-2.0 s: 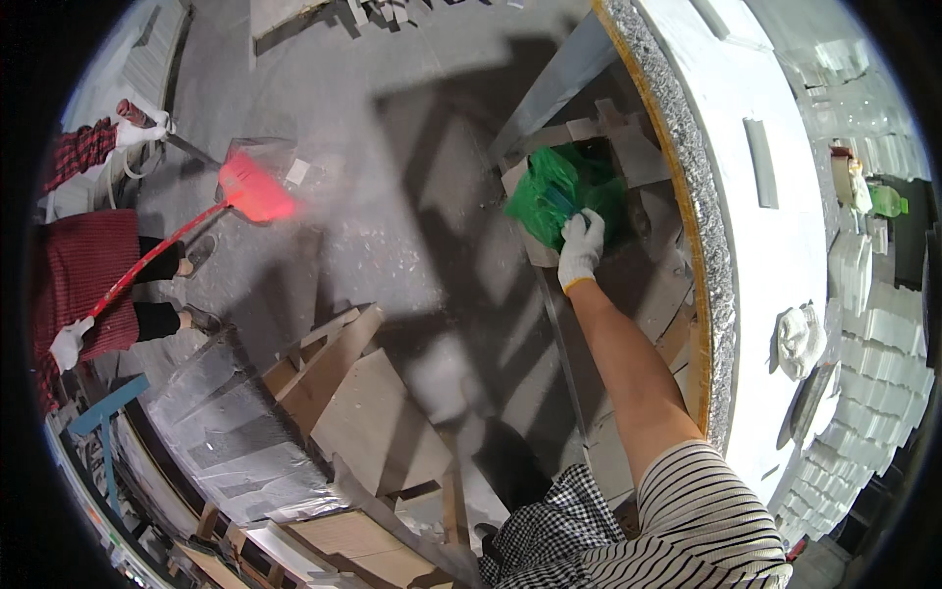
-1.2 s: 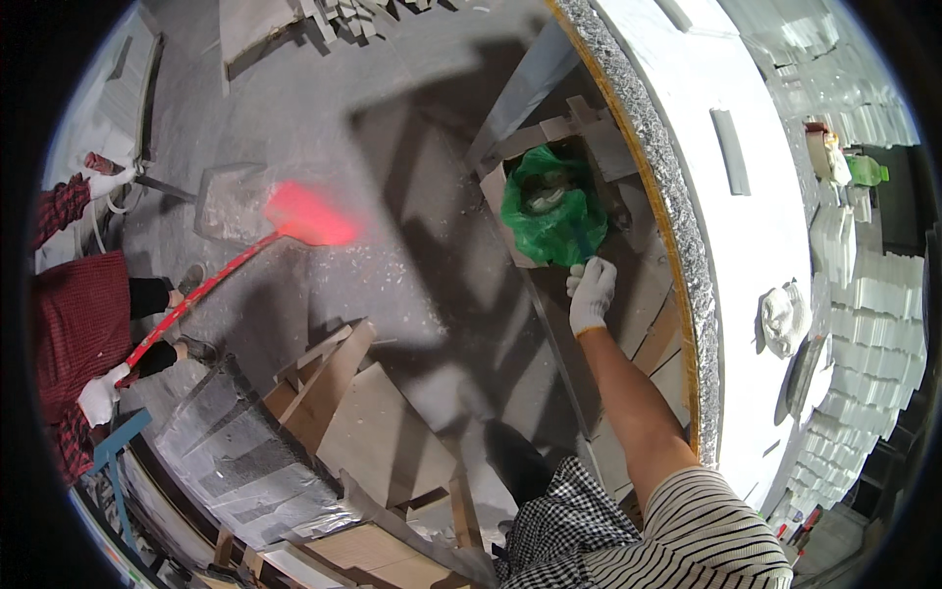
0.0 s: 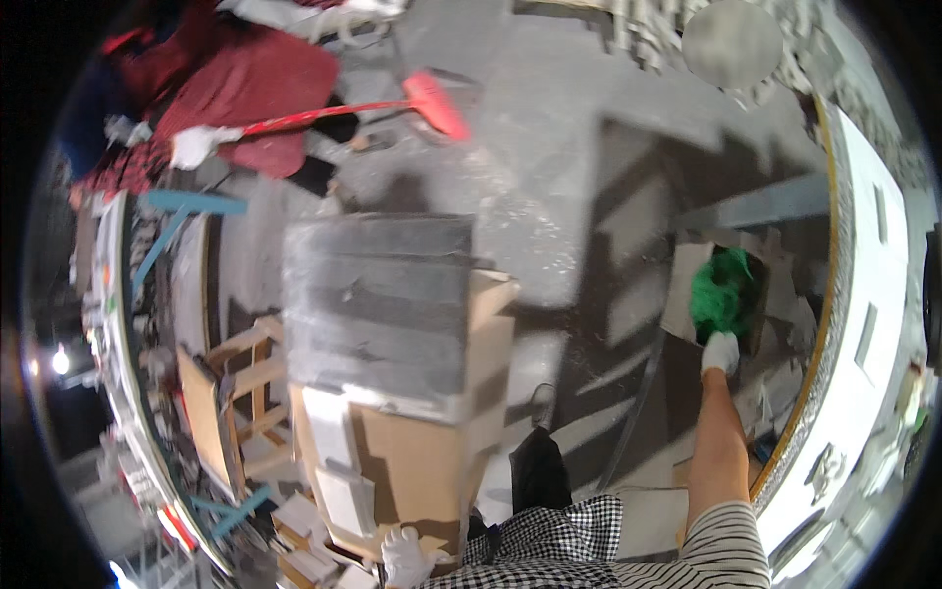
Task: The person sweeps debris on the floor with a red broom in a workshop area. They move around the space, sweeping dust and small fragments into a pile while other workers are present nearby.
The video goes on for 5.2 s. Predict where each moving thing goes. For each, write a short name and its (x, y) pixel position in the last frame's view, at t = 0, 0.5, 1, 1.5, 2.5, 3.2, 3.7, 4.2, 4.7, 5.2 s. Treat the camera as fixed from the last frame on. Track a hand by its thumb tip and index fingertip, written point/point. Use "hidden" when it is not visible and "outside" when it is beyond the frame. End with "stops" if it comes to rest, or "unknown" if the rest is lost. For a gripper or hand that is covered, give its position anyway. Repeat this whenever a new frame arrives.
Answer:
green plastic bag: (723, 292) (726, 313) stops
wooden stool topped with cardboard, grey tape and white pieces: (377, 390) (354, 442) (336, 484) (336, 445) (420, 411) (425, 392) (447, 387) (464, 364) (484, 326) (471, 362)
left hand: (443, 552)/(410, 533) (444, 546)/(423, 532) (429, 566)/(415, 552) (385, 552)/(388, 555) (389, 545)/(408, 549) (376, 544)/(402, 536) (368, 538)/(400, 529) (333, 510)/(367, 501) (313, 465)/(346, 459) (310, 456)/(338, 453)
right hand: (719, 334)/(719, 339) (622, 383)/(619, 393) (550, 440)/(552, 422) (306, 375)/(295, 347) (452, 134)/(471, 115) (441, 133)/(481, 132) (550, 144)/(574, 154) (652, 153)/(656, 159) (686, 168)/(689, 185) (454, 147)/(468, 128)

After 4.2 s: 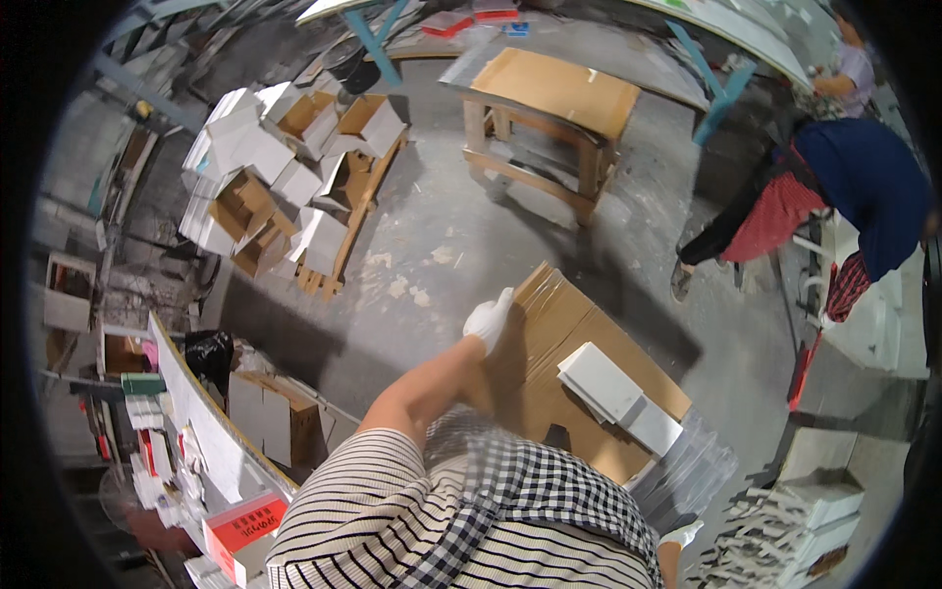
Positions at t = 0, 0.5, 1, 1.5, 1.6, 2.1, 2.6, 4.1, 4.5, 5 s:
wooden stool topped with cardboard, grey tape and white pieces: (603, 401) (618, 409) (604, 406) (632, 404) stops
red broom: (810, 353) (810, 353) (810, 353) (810, 353) (810, 353) (810, 353) (810, 353) (749, 270) (721, 242) (658, 304)
left hand: (509, 289)/(503, 312) (557, 277)/(545, 298) (553, 261)/(540, 278) (509, 226)/(496, 238) (484, 218)/(471, 232) (498, 209)/(490, 213) (545, 171)/(545, 172) (589, 160)/(572, 164) (596, 170)/(587, 173) (605, 209)/(592, 209)
right hand: (705, 520)/(696, 518) (691, 534)/(676, 533) (748, 463)/(750, 459) (750, 348)/(746, 332) (754, 322)/(748, 306) (784, 334)/(774, 332) (794, 363)/(790, 347) (801, 208)/(801, 208) (755, 203)/(752, 200) (641, 261)/(633, 263)

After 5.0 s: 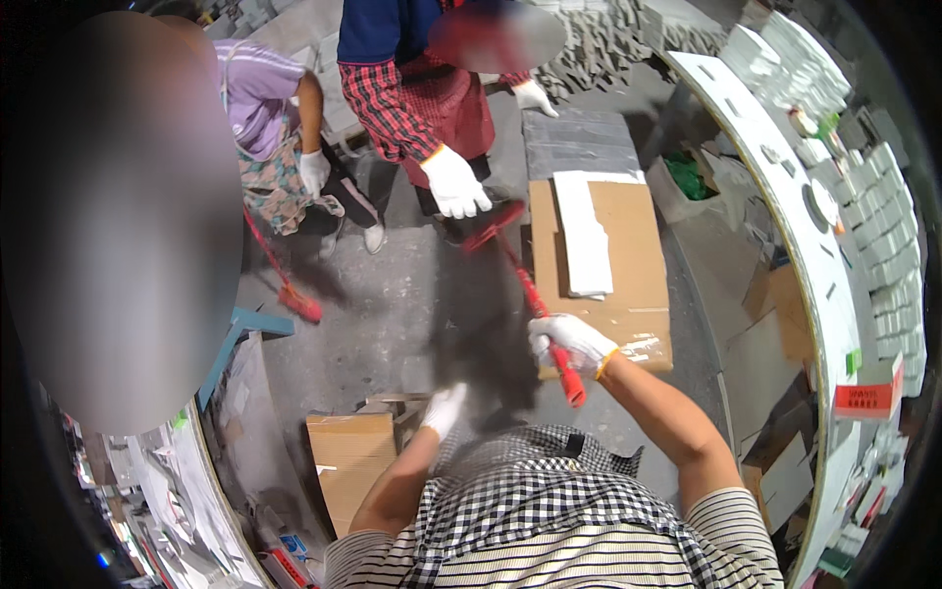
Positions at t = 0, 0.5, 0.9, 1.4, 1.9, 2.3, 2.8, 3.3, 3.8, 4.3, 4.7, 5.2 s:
red broom: (527, 287) (577, 430) (643, 551) outside outside outside outside outside outside (739, 565) (759, 543) (778, 557)
left hand: (460, 386)/(462, 397) (493, 396)/(518, 408) (602, 479)/(604, 488) (632, 490)/(623, 492) (602, 469)/(592, 460) (664, 510)/(653, 504) (679, 522)/(668, 518) (697, 531)/(688, 525) outside (738, 581)/(741, 579) (739, 569)/(742, 563) outside/(747, 584)
right hand: (530, 328)/(539, 335) (606, 489)/(602, 484) outside/(658, 577) outside outside outside outside outside outside/(714, 587) (722, 542)/(717, 539) (728, 507)/(720, 507) (741, 523)/(732, 524)

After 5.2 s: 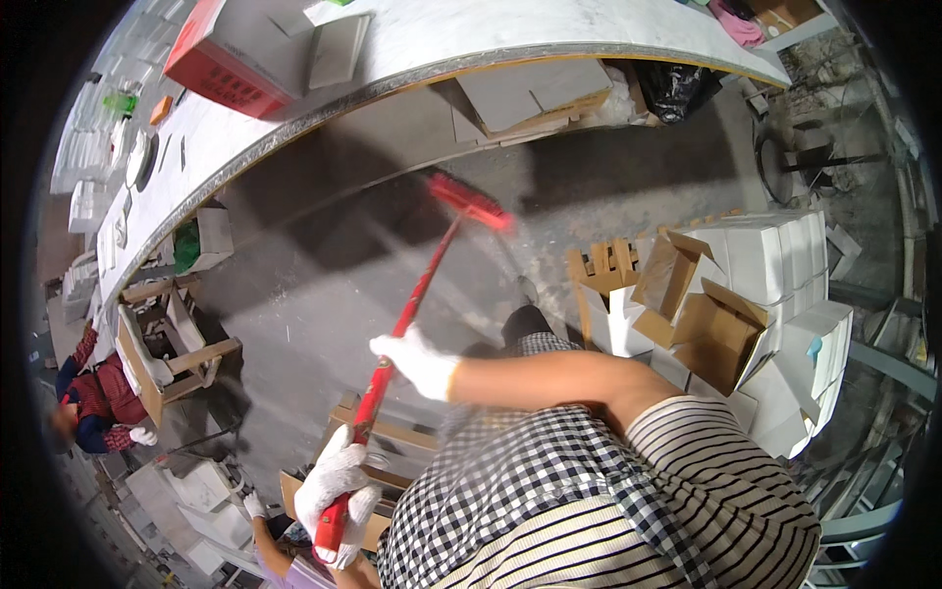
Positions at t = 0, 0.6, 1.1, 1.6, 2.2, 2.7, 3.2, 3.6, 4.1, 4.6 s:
red broom: (403, 321) (398, 314) (408, 333) (382, 348) (361, 305) (252, 358) (332, 317) (265, 378) (226, 411) (264, 304)
left hand: (384, 483)/(368, 470) (375, 441)/(366, 437) (350, 452)/(342, 442) (317, 461)/(308, 452) (313, 394)/(304, 386) (232, 481)/(227, 476) (273, 388)/(268, 388) (241, 463)/(243, 467) (226, 535)/(235, 536) (239, 400)/(235, 401)
right hand: (377, 340)/(389, 343) (391, 306)/(390, 310) (414, 299)/(420, 301) (385, 326)/(387, 333) (380, 269)/(382, 273) (268, 362)/(274, 364) (368, 292)/(370, 292) (289, 363)/(293, 365) (248, 385)/(253, 391) (292, 236)/(294, 237)

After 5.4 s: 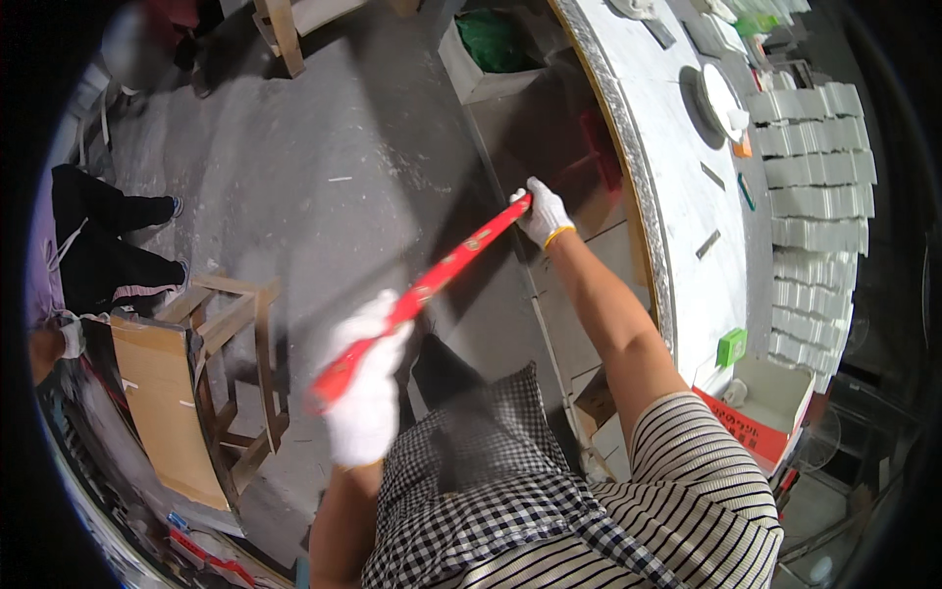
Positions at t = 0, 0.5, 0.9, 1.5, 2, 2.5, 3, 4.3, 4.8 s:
red broom: (486, 236) (435, 276) (474, 221) (473, 252) (417, 293) (419, 318) (319, 374) (541, 270) (492, 485)
left hand: (392, 344)/(378, 325) (310, 487)/(296, 477) (421, 326)/(404, 306) (411, 379)/(397, 356) (336, 506)/(328, 488) (335, 515)/(321, 496) outside/(246, 585) (476, 471)/(429, 442) (483, 516)/(479, 506)
right hand: (529, 179)/(525, 187) (454, 223)/(456, 233) (500, 167)/(499, 172) (505, 182)/(504, 191) (419, 257)/(423, 270) (439, 256)/(443, 263) (336, 318)/(340, 322) (466, 240)/(486, 244) (503, 487)/(508, 478)

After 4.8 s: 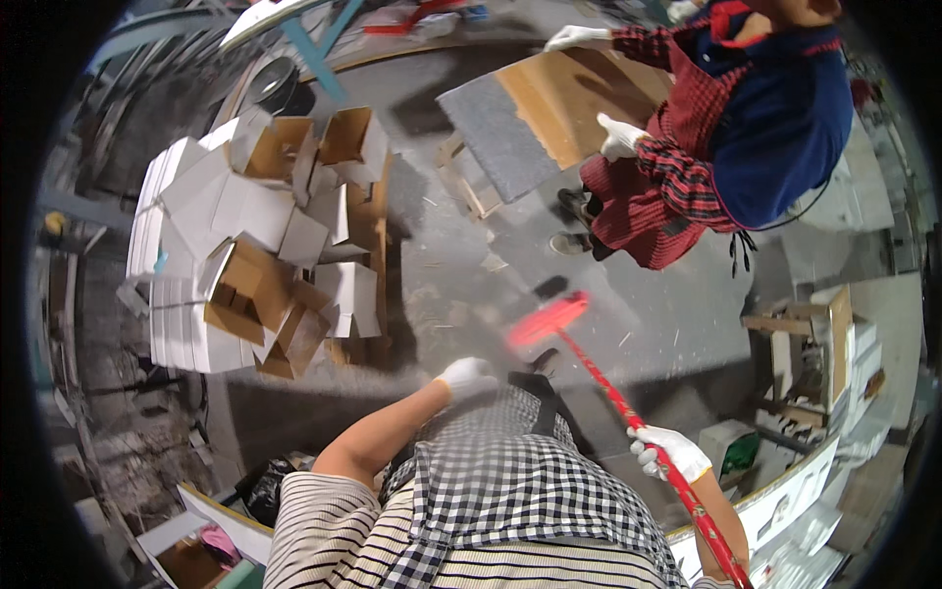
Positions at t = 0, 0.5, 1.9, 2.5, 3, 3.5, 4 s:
red broom: (633, 420) (485, 280) (597, 343) (561, 370) (711, 377) (568, 325) (658, 269)
left hand: (496, 384)/(489, 379) (423, 406)/(419, 406) (426, 399)/(427, 400) (447, 417)/(445, 420) (500, 389)/(496, 391) (495, 361)/(490, 363) (490, 354)/(488, 359)
right hand: (642, 430)/(637, 433) (472, 272)/(475, 277) (610, 373)/(612, 355) (578, 389)/(568, 380) (722, 399)/(716, 387) (583, 337)/(570, 334) (670, 284)/(660, 280)

